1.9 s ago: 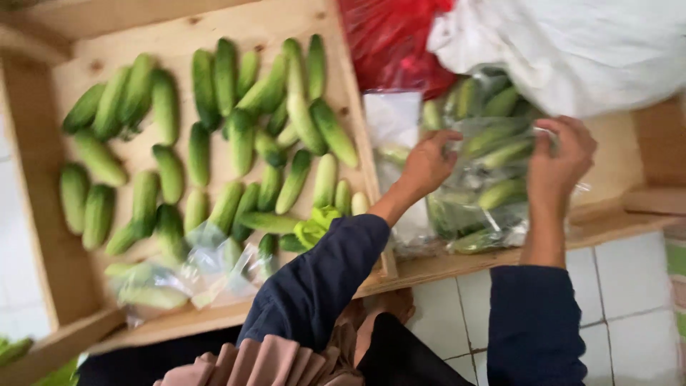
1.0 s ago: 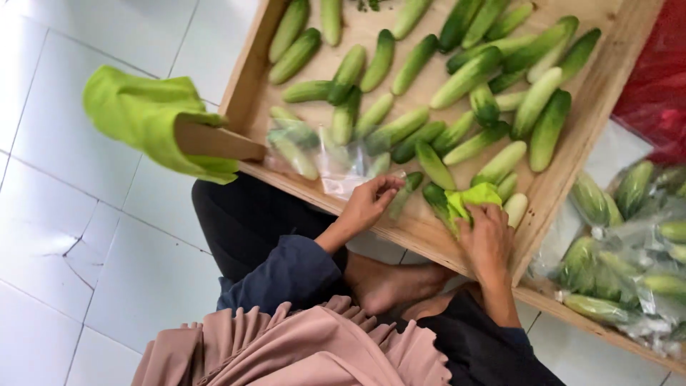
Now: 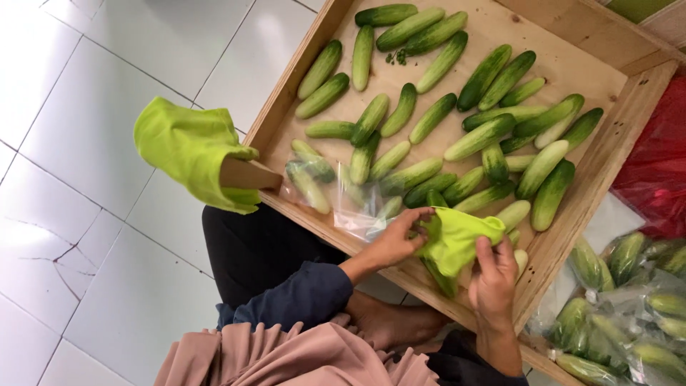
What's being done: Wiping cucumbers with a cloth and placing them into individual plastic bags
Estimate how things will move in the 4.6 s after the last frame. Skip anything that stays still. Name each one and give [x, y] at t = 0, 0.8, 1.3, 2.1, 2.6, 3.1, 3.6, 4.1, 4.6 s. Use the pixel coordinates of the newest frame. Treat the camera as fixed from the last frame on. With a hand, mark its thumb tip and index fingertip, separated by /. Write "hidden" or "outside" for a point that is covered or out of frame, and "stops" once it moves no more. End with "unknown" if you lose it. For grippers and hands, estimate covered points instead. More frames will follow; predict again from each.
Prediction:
lime green wiping cloth: [458, 238] [457, 206] [477, 232] [493, 253] [478, 193] [446, 197] [450, 208] [465, 217] [452, 210]
small pale-tipped cucumber: [522, 91] [522, 91] [522, 91] [526, 95] hidden hidden hidden [442, 200] hidden
left hand: [425, 236]/[434, 212] [449, 232]/[448, 237] [517, 102]/[528, 98] [533, 96]/[552, 64] [464, 174]/[482, 173] [434, 179]/[448, 177] [443, 187]/[445, 175] [428, 177]/[436, 173] [435, 185]/[458, 200]
right hand: [483, 240]/[486, 225] [465, 214]/[462, 198] [512, 225]/[494, 218] [520, 260]/[518, 245] [453, 206]/[469, 183] [438, 217]/[445, 195] [449, 224]/[459, 200] [462, 226]/[471, 209] [447, 216]/[468, 194]

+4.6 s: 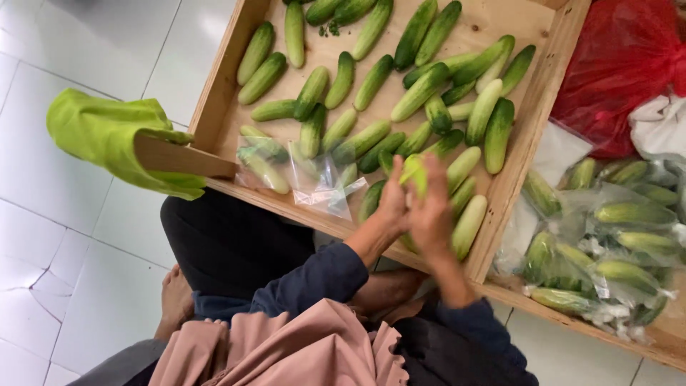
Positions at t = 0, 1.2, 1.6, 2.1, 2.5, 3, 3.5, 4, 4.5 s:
lime green wiping cloth: [414, 174] [482, 173] [436, 184] [442, 177] [429, 186] [433, 200] [432, 184] [432, 174] [484, 178]
small pale-tipped cucumber: hidden [430, 180] [422, 194] [426, 199] hidden hidden hidden hidden [437, 191]
left hand: [400, 155]/[425, 166] [422, 173]/[434, 156] [430, 167]/[443, 165] [428, 169]/[441, 168] [431, 173]/[441, 174] [419, 168]/[428, 172] [425, 181]/[429, 177] [412, 154]/[432, 152] [420, 178]/[434, 183]
right hand: [409, 180]/[425, 154] [497, 169]/[501, 152] [426, 199]/[460, 173] [447, 163]/[440, 159] [433, 181]/[433, 181] [418, 206]/[430, 189] [420, 192]/[434, 166] [413, 184]/[425, 157] [511, 162]/[505, 152]

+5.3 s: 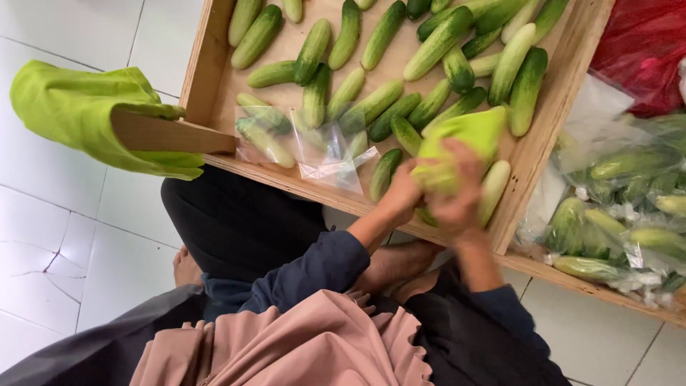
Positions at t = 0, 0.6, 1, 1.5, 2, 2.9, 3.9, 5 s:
lime green wiping cloth: [459, 148] [507, 161] [468, 166] [439, 162] [477, 153] [433, 144] [499, 141] [435, 151]
small pale-tipped cucumber: [439, 166] [434, 168] [442, 189] [444, 173] [447, 155] hidden [438, 167] [439, 170]
left hand: [432, 158]/[437, 167] [423, 152]/[431, 168] [446, 166]/[449, 182] [432, 156]/[430, 168] [453, 159]/[454, 141] [418, 133]/[428, 134] [449, 174]/[452, 139] [433, 160]/[439, 150]
right hand: [421, 172]/[447, 139] [516, 150]/[498, 137] [471, 152]/[465, 163] [425, 161]/[431, 155] [480, 129]/[461, 155] [426, 150]/[439, 117] [515, 130]/[510, 124] [431, 151]/[452, 127]

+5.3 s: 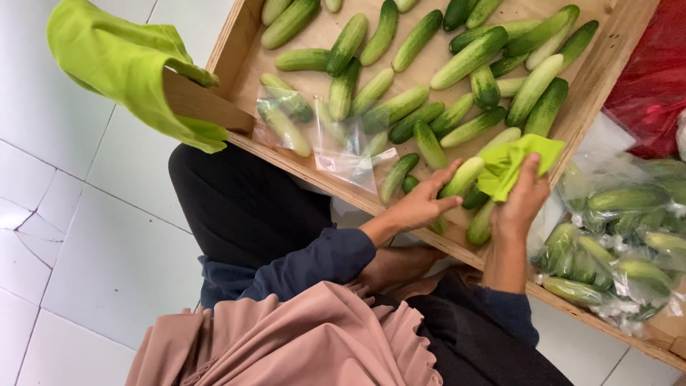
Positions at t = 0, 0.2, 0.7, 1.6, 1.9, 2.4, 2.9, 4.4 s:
lime green wiping cloth: [514, 163] [462, 166] [495, 165] [473, 182] [489, 186] [470, 182] [520, 181] [459, 202]
small pale-tipped cucumber: [462, 179] [461, 180] [460, 182] [445, 185] [456, 189] [438, 191] [442, 191] [428, 199]
left hand: [462, 201]/[463, 157] [453, 201]/[454, 167] [456, 198]/[463, 162] [452, 193]/[462, 167] [456, 201]/[469, 173] [439, 185]/[450, 179] [430, 173]/[445, 182] [421, 177]/[425, 190]
right hand: [537, 153]/[524, 150] [447, 162]/[480, 147] [477, 158]/[487, 168] [457, 178]/[478, 164] [494, 169]/[493, 168] [462, 173]/[477, 164] [536, 168]/[525, 165] [450, 196]/[451, 184]

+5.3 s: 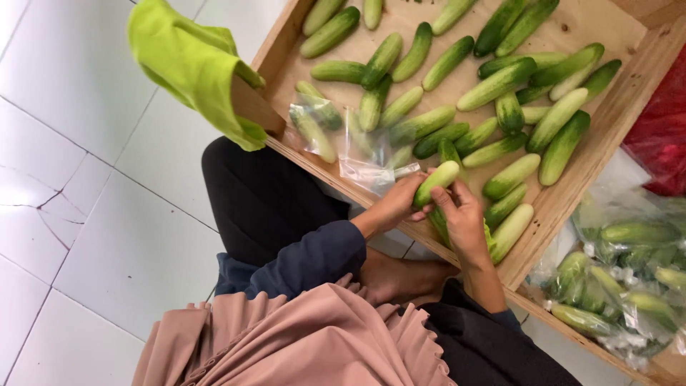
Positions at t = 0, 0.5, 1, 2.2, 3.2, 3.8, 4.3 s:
small pale-tipped cucumber: [436, 183] [431, 155] [443, 152] [566, 201] outside outside outside
clear plastic bag: [370, 161] [393, 166] [397, 172] [464, 215] [598, 193] [607, 189] [586, 186]
left hand: [431, 176]/[437, 184] [397, 138]/[396, 114] [403, 136]/[404, 133] [474, 193]/[470, 184] [581, 168]/[569, 170] [581, 180]/[564, 174] [572, 179]/[552, 172]
right hand: [437, 185]/[434, 176] [432, 151]/[431, 142] [440, 153]/[445, 142] [556, 223]/[527, 180] outside outside outside

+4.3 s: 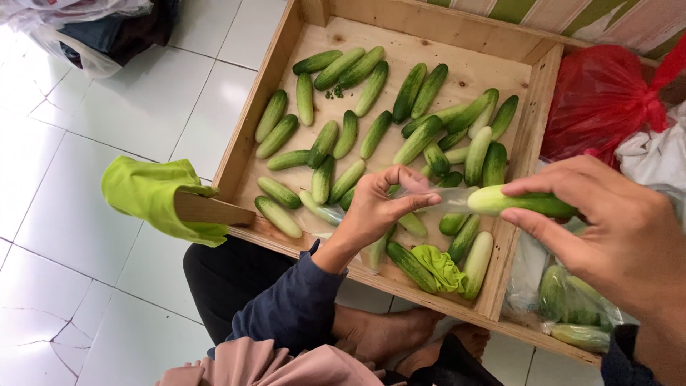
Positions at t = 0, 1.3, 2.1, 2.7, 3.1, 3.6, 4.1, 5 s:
small pale-tipped cucumber: [523, 202] [451, 201] [418, 252] [423, 233] [426, 222] [409, 217] [404, 235] [389, 279]
clear plastic bag: [439, 204] [425, 236] [442, 230] [449, 224] [469, 196] [445, 160] [443, 190] [429, 244]
left hand: [437, 201]/[421, 199] [430, 192]/[435, 192] [447, 246]/[460, 211] [449, 196]/[465, 197] [431, 250]/[441, 200] [425, 234]/[428, 211] [422, 256]/[418, 237] [437, 275]/[444, 272]
right hand: [509, 215]/[511, 188] [452, 200]/[461, 163] [488, 193]/[491, 191] [406, 246]/[412, 219] [431, 208]/[433, 208] [460, 201]/[478, 168] [460, 196]/[464, 185] [461, 187]/[461, 189]

